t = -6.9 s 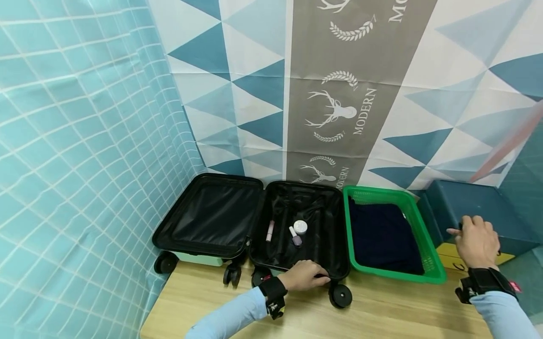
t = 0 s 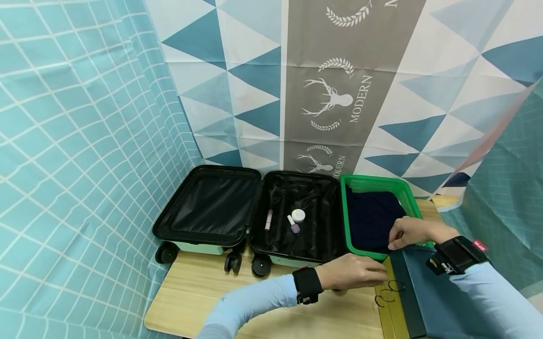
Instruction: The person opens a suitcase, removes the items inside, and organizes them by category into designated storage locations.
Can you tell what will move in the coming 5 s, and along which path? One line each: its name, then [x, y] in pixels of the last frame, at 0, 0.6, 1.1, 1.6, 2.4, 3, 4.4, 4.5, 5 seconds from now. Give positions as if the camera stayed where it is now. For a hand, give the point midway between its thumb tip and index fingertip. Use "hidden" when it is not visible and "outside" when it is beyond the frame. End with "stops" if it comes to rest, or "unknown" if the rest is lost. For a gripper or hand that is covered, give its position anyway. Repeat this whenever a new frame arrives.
blue top drawer: [406, 291] [404, 291] [402, 290] [392, 288] [391, 282] stops
round white jar: [298, 216] [298, 216] [298, 216] [298, 216] [298, 216] hidden [366, 228] [379, 240] [397, 275]
left hand: [382, 286] [388, 292] [382, 289] [364, 286] [341, 254] [307, 216] [365, 237] [377, 250] [398, 288]

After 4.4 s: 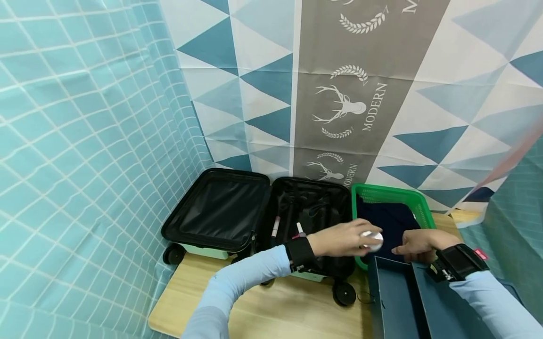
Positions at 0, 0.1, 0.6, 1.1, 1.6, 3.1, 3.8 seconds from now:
blue top drawer: [395, 299] [395, 299] [395, 299] [395, 299] [397, 306] [419, 306] [415, 304]
yellow middle drawer: [401, 324] [401, 324] [401, 324] [401, 324] [401, 324] [401, 324] [402, 311]
round white jar: [373, 241] [385, 255] [404, 294] [403, 302] [399, 298] hidden hidden
left hand: [372, 250] [383, 265] [404, 307] [407, 313] [393, 290] [411, 302] [392, 327]

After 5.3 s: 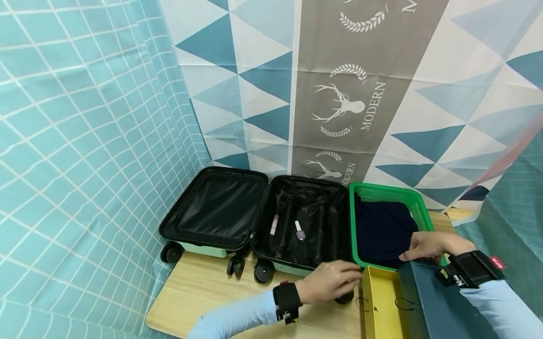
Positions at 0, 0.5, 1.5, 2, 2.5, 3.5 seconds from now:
purple nail polish bottle with white cap: [300, 232] hidden hidden [328, 226] [369, 256] hidden
left hand: [356, 282] [323, 225] [300, 241] [323, 234] [372, 275] [388, 317]

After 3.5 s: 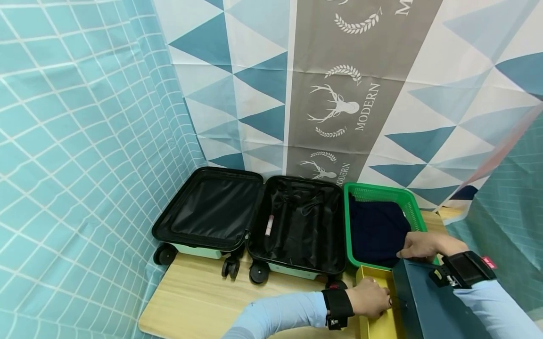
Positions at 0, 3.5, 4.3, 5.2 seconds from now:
left hand: [382, 316] [354, 326] [347, 281] unknown

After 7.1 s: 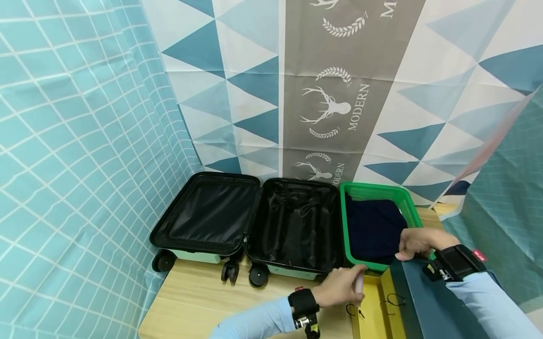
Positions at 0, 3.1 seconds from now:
yellow bottom drawer: [371, 309] [383, 310]
left hand: [363, 284] [380, 307]

